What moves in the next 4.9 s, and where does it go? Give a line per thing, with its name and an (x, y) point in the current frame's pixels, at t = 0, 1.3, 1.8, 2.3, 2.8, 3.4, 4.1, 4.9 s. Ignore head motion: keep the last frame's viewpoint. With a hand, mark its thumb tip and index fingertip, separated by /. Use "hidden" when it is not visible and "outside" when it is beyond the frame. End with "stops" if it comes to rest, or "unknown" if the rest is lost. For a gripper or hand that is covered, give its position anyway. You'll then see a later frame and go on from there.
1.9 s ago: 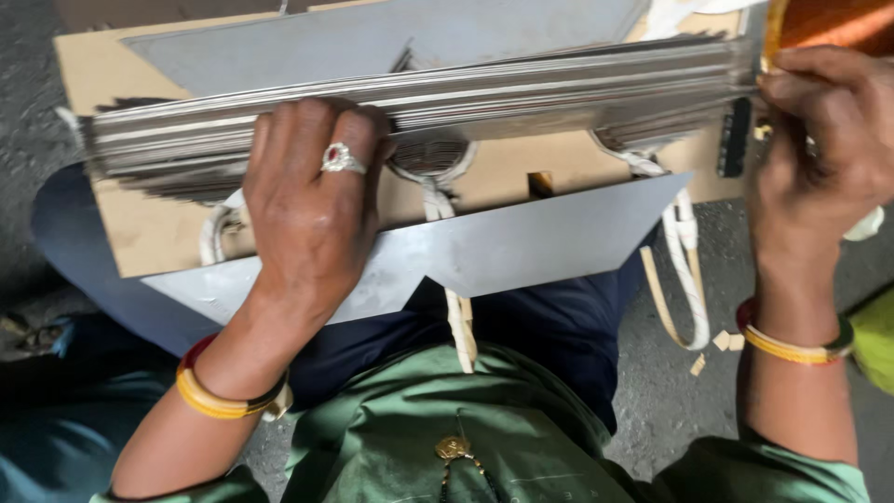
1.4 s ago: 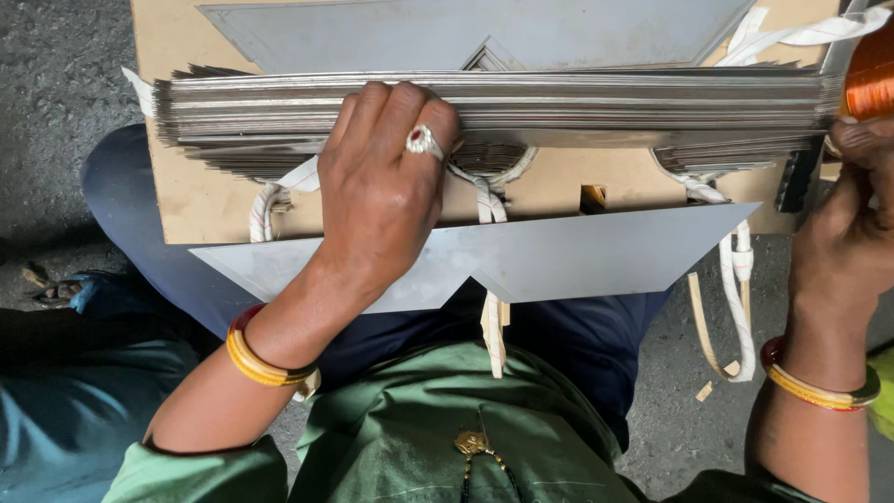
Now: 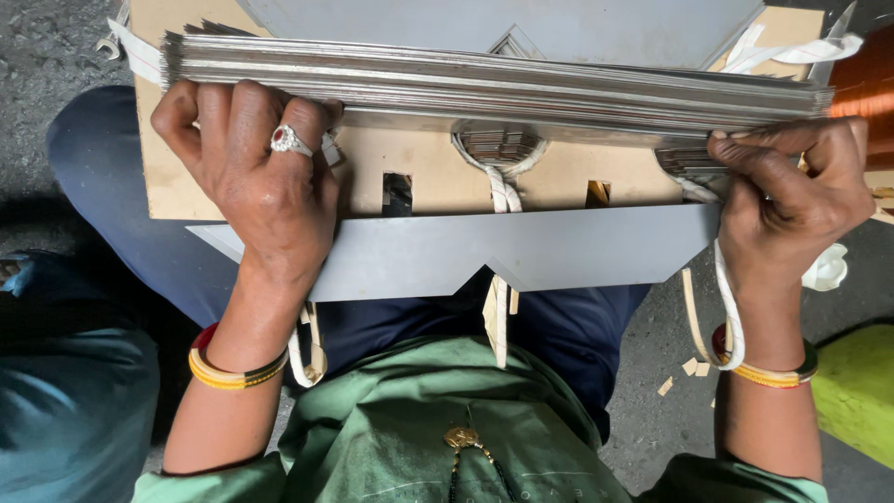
thin grey notched steel lamination sheet: (485, 242) (475, 250) (449, 223) (445, 121) (463, 119) (474, 123) (479, 130) (487, 126)
left hand: (308, 144)/(324, 120) (438, 292)/(447, 231) (186, 186)/(160, 169) (108, 75)/(74, 60) (152, 135)/(135, 116) (274, 114)/(256, 113) (285, 117)/(270, 115) (303, 107)/(309, 123)
right hand: (740, 178)/(719, 154) (509, 324)/(556, 221) (584, 253)/(589, 234) (569, 170)/(576, 163) (598, 156)/(608, 146) (600, 149)/(600, 148) (618, 147)/(613, 144) (622, 151)/(620, 152)

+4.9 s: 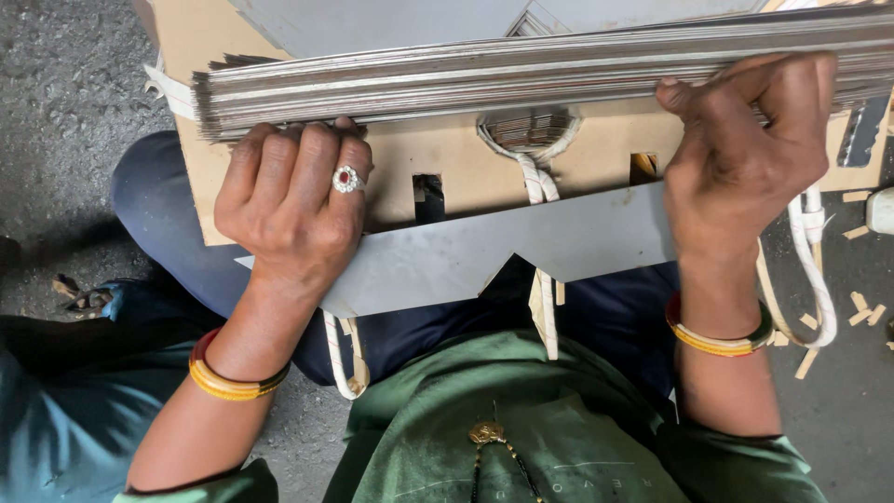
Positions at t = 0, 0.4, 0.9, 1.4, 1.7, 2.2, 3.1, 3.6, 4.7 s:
thin grey notched steel lamination sheet: (513, 233) (513, 233) (501, 234) (561, 180) (573, 132) (589, 131) (553, 109) (546, 104) (534, 103)
left hand: (335, 119)/(342, 134) (334, 127)/(340, 129) (474, 287)/(462, 213) (542, 210)/(547, 186) (585, 153)/(592, 129) (598, 156)/(615, 131) (526, 117)/(523, 112) (500, 125)/(515, 115) (376, 137)/(384, 135)
right hand: (679, 113)/(678, 114) (667, 108)/(666, 108) (709, 236)/(731, 171) outside outside outside outside outside (842, 122)/(832, 108)

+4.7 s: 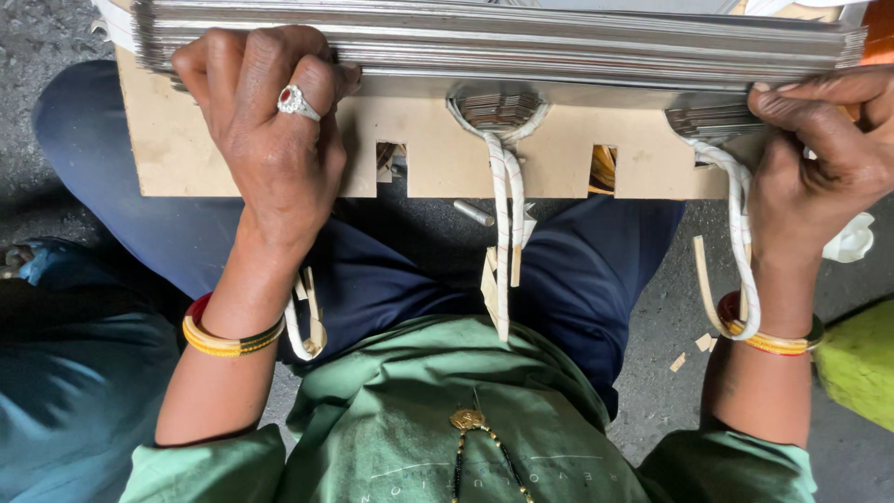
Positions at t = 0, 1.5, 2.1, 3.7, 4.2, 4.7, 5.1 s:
left hand: (330, 93)/(337, 89) (244, 55)/(243, 45) (246, 83)/(239, 76) unknown
right hand: (769, 135)/(761, 120) (697, 148)/(714, 88) (714, 117)/(714, 75) (611, 42)/outside (626, 12)/outside (623, 29)/outside (640, 2)/outside

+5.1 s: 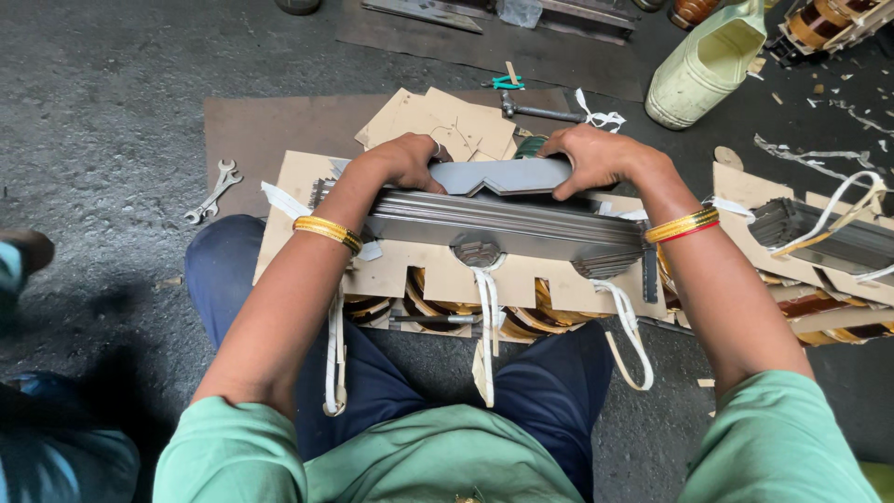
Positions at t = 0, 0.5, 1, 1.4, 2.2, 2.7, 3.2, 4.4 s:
bundle of grey notched steel laminations: (486, 173) (486, 152) (489, 162) (488, 162) (494, 315) (484, 320) (487, 305) (482, 309)
left hand: (458, 207)/(458, 160) (440, 198)/(466, 140) (438, 196)/(450, 147) (439, 192)/(448, 145) (416, 348)/(410, 312) (425, 332)/(453, 271) (474, 336)/(467, 266) (438, 301)/(458, 277)
right hand: (551, 204)/(532, 151) (561, 181)/(541, 136) (557, 204)/(537, 148) (556, 207)/(537, 150) (584, 353)/(562, 287) (559, 362)/(548, 302) (512, 332)/(517, 282) (524, 318)/(530, 297)

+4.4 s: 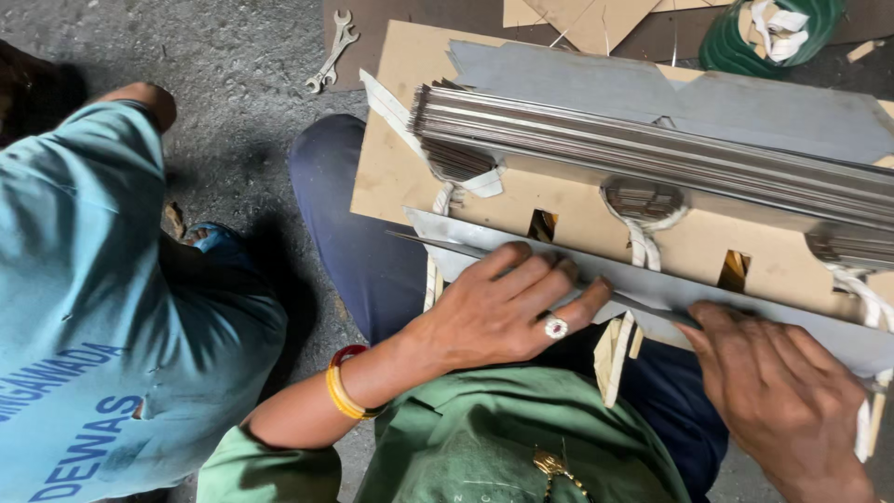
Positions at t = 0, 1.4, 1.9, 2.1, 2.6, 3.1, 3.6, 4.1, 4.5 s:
thin grey notched steel lamination sheet: (622, 299) (623, 179) (643, 187) (647, 188) (641, 193) (639, 201) (653, 196) (655, 180) (651, 172)
left hand: (561, 299)/(601, 278) (368, 137)/(371, 127) (393, 151)/(385, 128) (447, 159)/(438, 133) (540, 174)/(539, 166) (541, 175)/(538, 165) (546, 174)/(541, 166) (564, 161)/(553, 162) (570, 158)/(562, 157)
right hand: (687, 325)/(709, 302) (694, 210)/(699, 182) (724, 207)/(730, 213) (715, 207)/(740, 224) (719, 204)/(739, 241) (713, 209)/(735, 219) outside outside outside

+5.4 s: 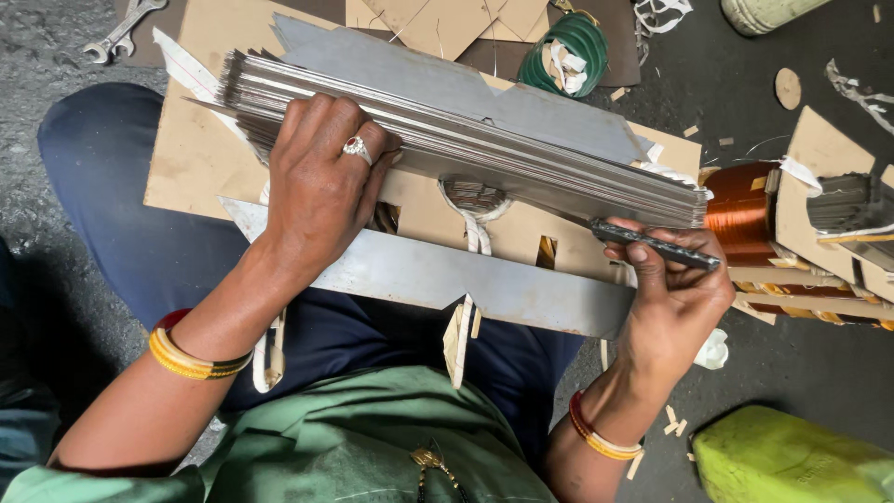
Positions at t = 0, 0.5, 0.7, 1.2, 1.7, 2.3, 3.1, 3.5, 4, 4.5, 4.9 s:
knife with black taped handle: (643, 242) (616, 270) (790, 301) (655, 141) (638, 152) stops
left hand: (393, 152)/(387, 142) (398, 155)/(391, 142) (390, 157)/(385, 145) (329, 151)/(327, 139) (285, 153)/(298, 150) (306, 165)/(316, 156) (386, 229)/(384, 209) (433, 319)/(421, 252) (438, 319)/(433, 254) (449, 317)/(446, 250) (419, 293)/(448, 272)
right hand: (635, 241)/(651, 247) (629, 268)/(642, 279) (801, 300)/(808, 314) (655, 167)/(693, 138) (621, 225)/(617, 222) (636, 246)/(623, 246) (583, 251)/(593, 246) (473, 315)/(495, 260) (484, 317)/(504, 263) (481, 319)/(509, 264) (500, 309)/(522, 284)

